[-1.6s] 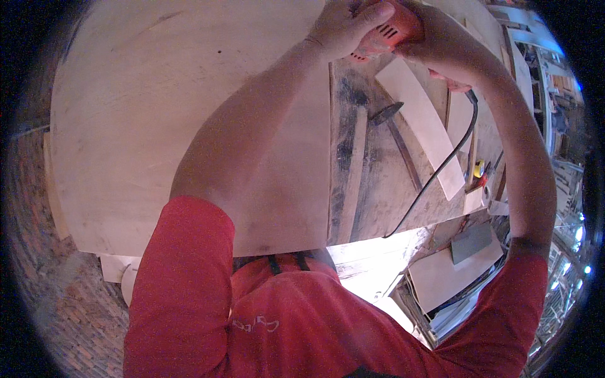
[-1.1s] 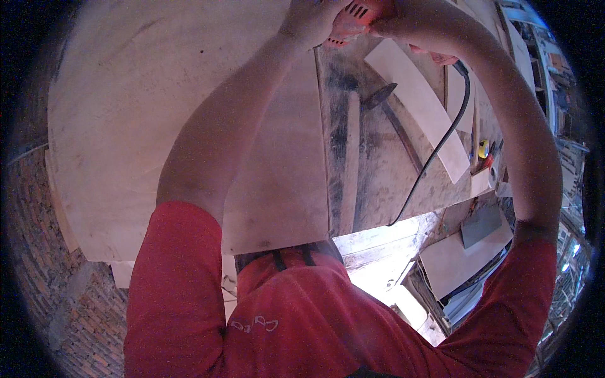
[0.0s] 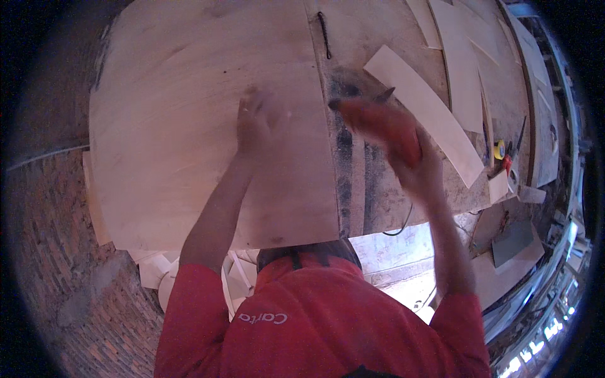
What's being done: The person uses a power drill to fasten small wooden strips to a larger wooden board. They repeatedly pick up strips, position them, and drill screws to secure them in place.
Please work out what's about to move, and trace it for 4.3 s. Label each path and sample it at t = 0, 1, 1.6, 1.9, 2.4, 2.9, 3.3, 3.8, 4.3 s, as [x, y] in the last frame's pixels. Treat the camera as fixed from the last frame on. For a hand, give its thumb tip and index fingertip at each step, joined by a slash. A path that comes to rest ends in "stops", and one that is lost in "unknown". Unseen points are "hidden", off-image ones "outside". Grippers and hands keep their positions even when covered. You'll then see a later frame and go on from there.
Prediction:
orange corded power drill: [386, 128] [413, 216] [395, 201] [398, 205] [372, 208] [188, 258] [149, 254] [156, 237] [152, 243]
left hand: [289, 108]/[275, 89] [324, 104]/[319, 87] [329, 212]/[327, 189] [339, 202]/[336, 178] [280, 217]/[273, 204] [174, 262]/[181, 262] [146, 239]/[151, 232] [153, 220]/[161, 217] [152, 223]/[160, 221]
right hand: [393, 148]/[397, 123] [411, 245]/[427, 225] [400, 223]/[412, 201] [402, 226]/[418, 202] [378, 232]/[406, 202] [217, 273]/[219, 252] [165, 264]/[164, 244] [169, 245]/[166, 224] [166, 256]/[171, 245]

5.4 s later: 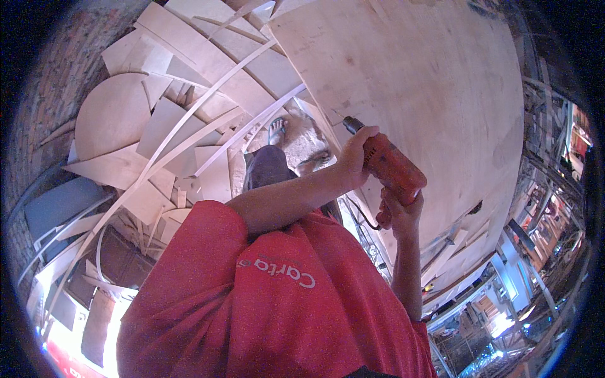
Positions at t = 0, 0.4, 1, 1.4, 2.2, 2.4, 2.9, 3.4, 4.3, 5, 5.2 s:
orange corded power drill: [392, 167] [392, 168] [403, 178] [409, 195] [415, 194] stops
curved plywood strip: [437, 261] [437, 261] [437, 261] [437, 261] [437, 261] [437, 261] [444, 246] [450, 281] stops
left hand: [372, 126]/[382, 135] [373, 126]/[379, 137] [326, 119]/[331, 110] [326, 109]/[333, 103] [366, 110]/[358, 109] [401, 147]/[397, 144] [403, 187]/[405, 188] [392, 195]/[396, 195] [416, 223]/[421, 220] [393, 211]/[392, 209] [379, 179]/[378, 172]
right hand: [385, 191]/[391, 185] [383, 193]/[390, 185] [396, 202]/[397, 194] [404, 214]/[396, 205] [412, 233]/[414, 232] [414, 266]/[414, 267] [418, 266]/[431, 266] [429, 279]/[435, 282] [421, 260]/[422, 257] [404, 221]/[412, 215] [443, 236]/[449, 238]

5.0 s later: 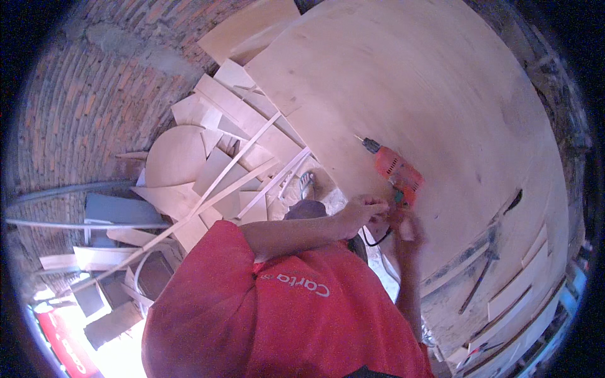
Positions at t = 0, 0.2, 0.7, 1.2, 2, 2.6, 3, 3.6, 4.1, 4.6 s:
orange corded power drill: [397, 171] [397, 171] [397, 171] [397, 171] [397, 171] [397, 171] [397, 171] [397, 171] [398, 171] [396, 159]
hammer with dark wooden handle: [480, 278] [480, 278] [485, 269] [431, 237] [284, 112] [273, 100] [276, 99] [384, 196] [423, 207] [423, 207]
left hand: [384, 205]/[386, 206] [349, 162]/[350, 158] [249, 112]/[249, 109] [287, 103]/[286, 91] [291, 114]/[290, 99] [292, 112]/[290, 95] [292, 112]/[291, 97] [286, 114]/[288, 112] [271, 146]/[268, 134] [322, 147]/[317, 132]
right hand: [409, 222]/[418, 214] [492, 262]/[500, 265] [481, 269]/[484, 277] [456, 239]/[455, 242] [316, 142]/[321, 126] [302, 126]/[304, 107] [304, 124]/[306, 106] [412, 200]/[419, 197] [393, 198]/[413, 176] [416, 184]/[407, 189]

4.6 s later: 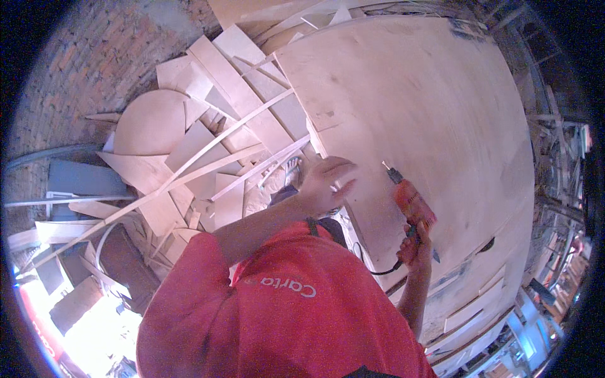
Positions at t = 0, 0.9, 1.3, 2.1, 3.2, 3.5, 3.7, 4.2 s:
orange corded power drill: [414, 205] [358, 120] [360, 117] [348, 108] [365, 147] [354, 132] [351, 125] [348, 119]
left hand: [354, 183]/[355, 166] [392, 153]/[372, 131] [394, 148]/[375, 129] [380, 150]/[362, 126] [321, 135]/[323, 126] [321, 132]/[325, 126] stops
right hand: [420, 225]/[409, 226] [370, 167]/[389, 154] [371, 166]/[394, 155] [375, 158]/[388, 130] [376, 200]/[399, 192] [367, 184]/[390, 175] [368, 178]/[390, 165] [371, 170]/[388, 158]

